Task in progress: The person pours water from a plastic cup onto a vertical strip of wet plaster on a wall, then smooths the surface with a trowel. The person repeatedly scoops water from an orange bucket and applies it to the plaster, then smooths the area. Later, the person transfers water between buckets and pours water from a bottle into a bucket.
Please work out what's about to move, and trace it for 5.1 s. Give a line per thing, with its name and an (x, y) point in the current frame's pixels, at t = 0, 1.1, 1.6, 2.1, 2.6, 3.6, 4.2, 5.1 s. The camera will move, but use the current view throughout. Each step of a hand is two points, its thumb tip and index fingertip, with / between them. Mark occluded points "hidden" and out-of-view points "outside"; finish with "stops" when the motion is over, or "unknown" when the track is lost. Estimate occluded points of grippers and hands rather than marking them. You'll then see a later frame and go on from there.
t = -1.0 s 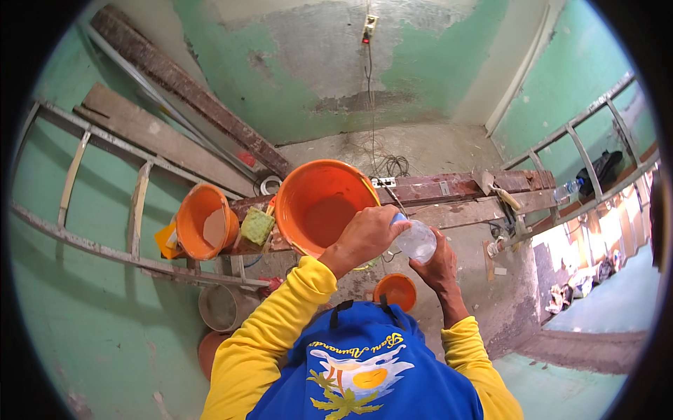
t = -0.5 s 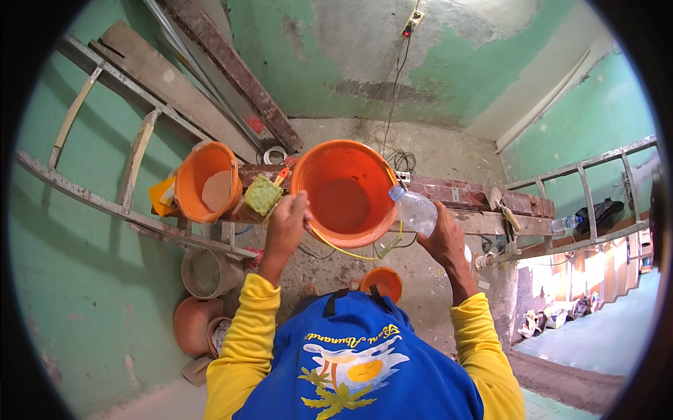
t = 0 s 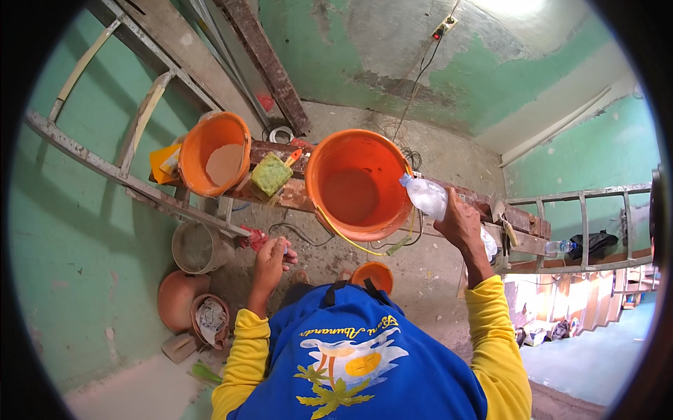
clear plastic water bottle: (436, 202) (439, 199) (440, 200) (439, 200) (440, 199) (441, 202) (415, 207) (416, 210)
light blue bottle cap: hidden hidden hidden hidden hidden hidden (350, 187) (393, 185)
left hand: (281, 238)/(289, 246) (272, 248)/(282, 254) (272, 247)/(281, 253) (272, 247)/(279, 253) (273, 246)/(281, 252) (284, 235)/(291, 238) (348, 190)/(347, 184) (384, 192)/(383, 179)
right hand: (441, 221)/(449, 196) (446, 217)/(451, 188) (446, 216)/(451, 192) (446, 215)/(450, 190) (448, 211)/(450, 190) (442, 211)/(447, 188) (415, 229)/(429, 195) (410, 230)/(423, 194)

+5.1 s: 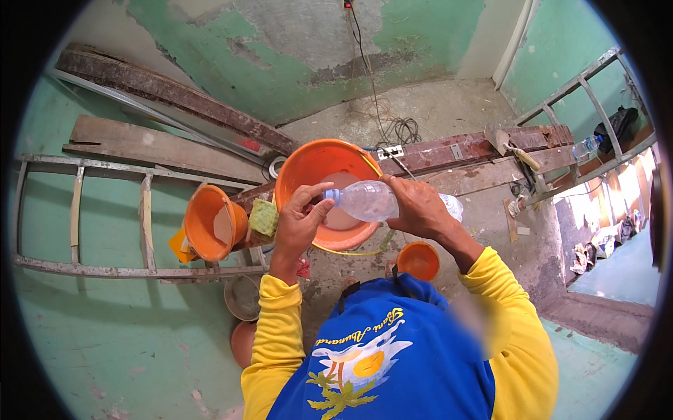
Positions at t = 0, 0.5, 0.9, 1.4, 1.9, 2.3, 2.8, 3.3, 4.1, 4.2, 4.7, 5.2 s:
clear plastic water bottle: (376, 201) (379, 196) (406, 236) (453, 150) (451, 135) (452, 137) (452, 137) hidden hidden hidden hidden hidden
light blue bottle cap: (328, 195) (332, 190) (368, 221) (463, 114) (466, 111) (467, 102) hidden hidden hidden hidden hidden hidden
large orange bucket with yellow handle: (328, 193) (328, 193) (328, 193) (328, 193) (331, 196) (324, 217) (337, 285) (351, 273) stops
left hand: (333, 201)/(331, 188) (339, 200)/(339, 183) (354, 242)/(372, 221) (373, 247)/(369, 231) (367, 248)/(364, 236) (290, 213)/(282, 204) (331, 292)/(330, 286) (349, 286)/(348, 281) (324, 378)/(322, 379) (321, 366)/(319, 368) (285, 236)/(283, 234) (281, 239)/(279, 237)
right hand: (392, 217)/(386, 177) (395, 219)/(389, 176) (423, 266)/(383, 226) (438, 166)/(454, 134) (435, 145)/(458, 127) (454, 174)/(490, 157) (431, 304)/(446, 296) (419, 302)/(422, 298) (392, 373)/(387, 374) (383, 355)/(380, 355) (381, 266)/(382, 259) (380, 270)/(380, 262)

